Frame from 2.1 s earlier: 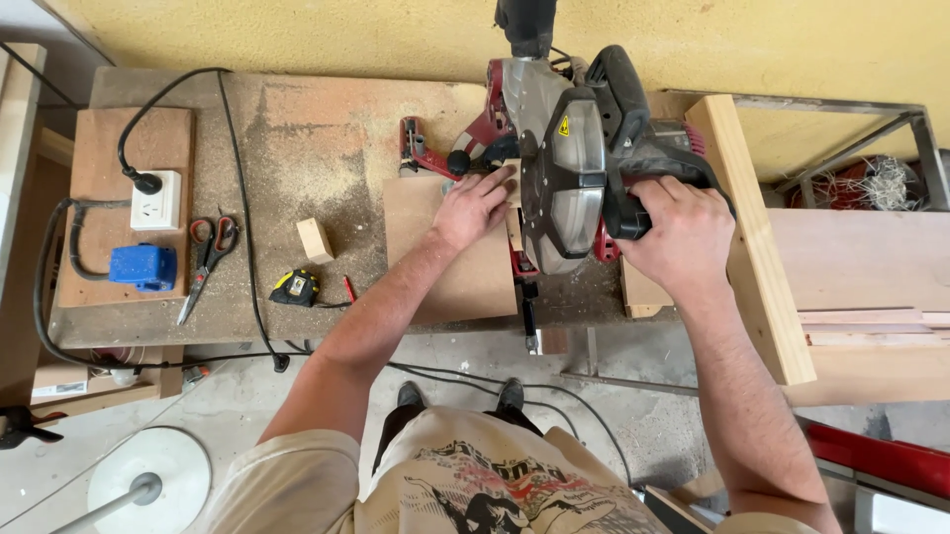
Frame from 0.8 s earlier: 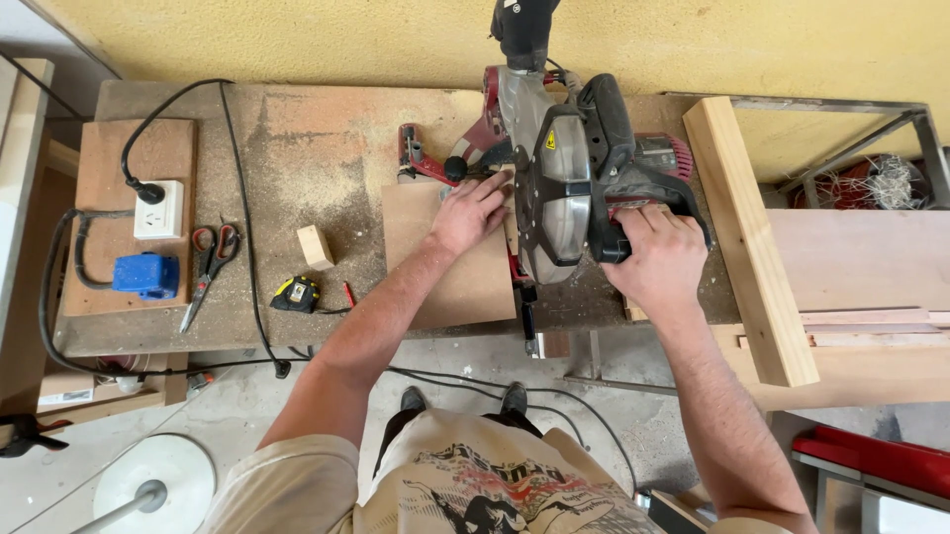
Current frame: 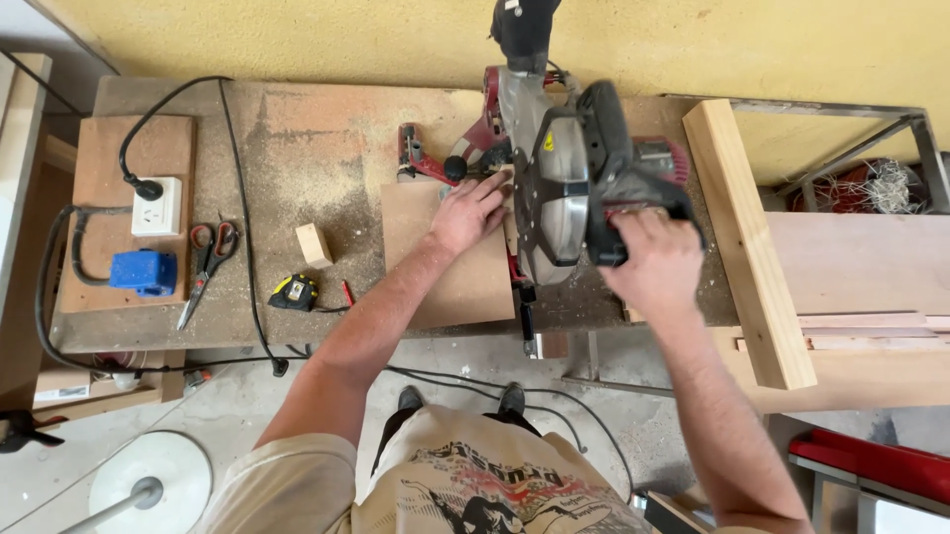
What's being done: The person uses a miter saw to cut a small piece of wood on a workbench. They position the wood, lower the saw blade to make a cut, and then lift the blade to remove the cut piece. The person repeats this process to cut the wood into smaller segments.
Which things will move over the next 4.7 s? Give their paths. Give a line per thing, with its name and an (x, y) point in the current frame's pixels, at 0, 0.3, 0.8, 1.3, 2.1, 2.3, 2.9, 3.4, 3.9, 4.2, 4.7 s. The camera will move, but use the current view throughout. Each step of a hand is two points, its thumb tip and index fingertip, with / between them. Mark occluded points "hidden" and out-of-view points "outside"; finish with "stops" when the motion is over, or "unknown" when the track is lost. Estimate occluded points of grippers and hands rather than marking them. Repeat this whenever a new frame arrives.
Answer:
red and silver miter saw head: (574, 171) (588, 116) (606, 67) stops
small pale wooden block: (506, 184) (512, 188) (516, 189) (522, 206) (489, 304) (480, 308) (528, 318) (525, 319) (533, 326) (531, 326) (534, 333)
thin square wood slice: hidden hidden hidden hidden (521, 205) (524, 209) (693, 253) stops
left hand: (507, 208)/(505, 198) (505, 206)/(508, 194) (507, 208)/(511, 192) (535, 212)/(516, 189) (493, 305)/(468, 281) (459, 301)/(464, 295) (497, 304)/(513, 300) (506, 330)/(510, 295) (523, 344)/(515, 298) (526, 343)/(512, 297) (536, 370)/(517, 299)
right hand: (609, 242)/(614, 222) (641, 135)/(684, 108) (708, 136)/(747, 86) (598, 364)/(594, 363) (522, 233)/(529, 203) (523, 236)/(541, 201) (552, 329)/(550, 294) (547, 333)/(547, 296) (548, 343)/(549, 298) (544, 349)/(541, 301) (538, 373)/(554, 301)

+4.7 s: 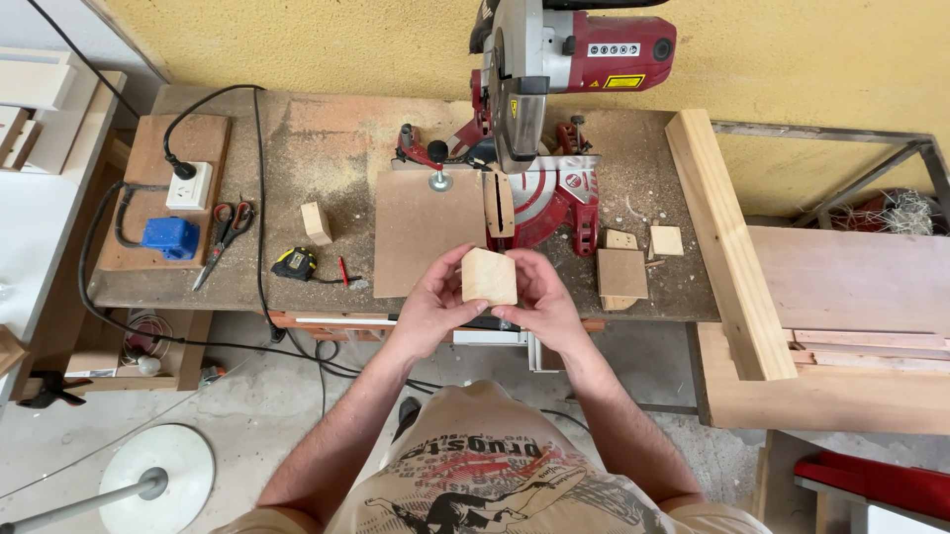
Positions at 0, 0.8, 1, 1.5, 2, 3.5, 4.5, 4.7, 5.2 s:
small pale wooden block: (488, 277) (503, 282) (505, 282) (496, 278) (497, 277) (451, 276) (387, 302) (358, 368) (279, 425)
left hand: (488, 310)/(473, 245) (456, 271)/(475, 284) (486, 301)/(480, 300) (476, 298)/(472, 265) (483, 306)/(481, 277) (437, 367)/(444, 350) (335, 402)/(313, 332) (388, 407)/(328, 339) (244, 393)/(264, 356)
right hand: (491, 315)/(508, 251) (516, 290)/(515, 251) (532, 272)/(506, 268) (510, 291)/(515, 256) (512, 283)/(515, 253) (474, 261)/(440, 245) (384, 302)/(382, 268) (348, 353)/(330, 331) (287, 485)/(265, 402)

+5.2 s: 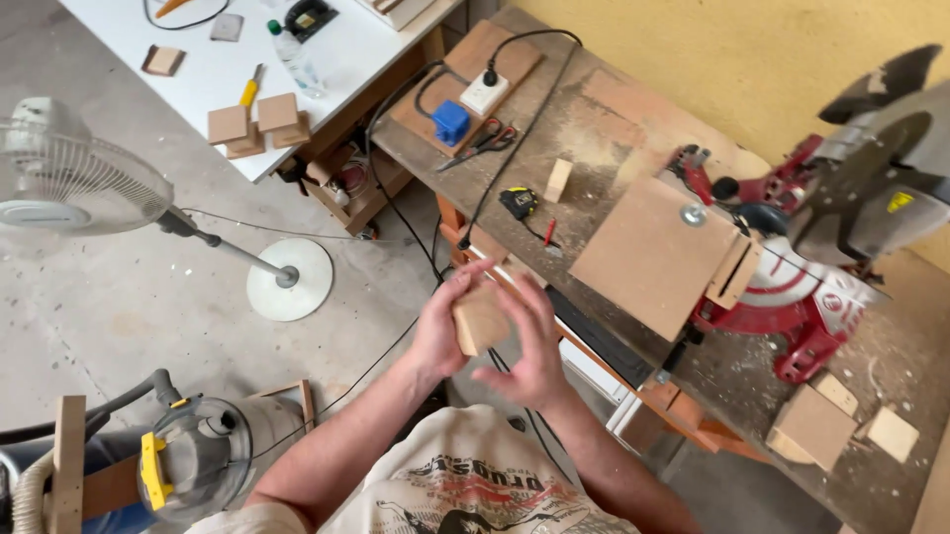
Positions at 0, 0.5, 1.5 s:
small pale wooden block: (479, 319) (438, 227) (453, 173)
left hand: (470, 276)/(495, 260) (417, 277)/(414, 233) (380, 227)/(370, 237)
right hand: (464, 367)/(487, 295) (478, 202)/(434, 197) (430, 189)/(454, 153)

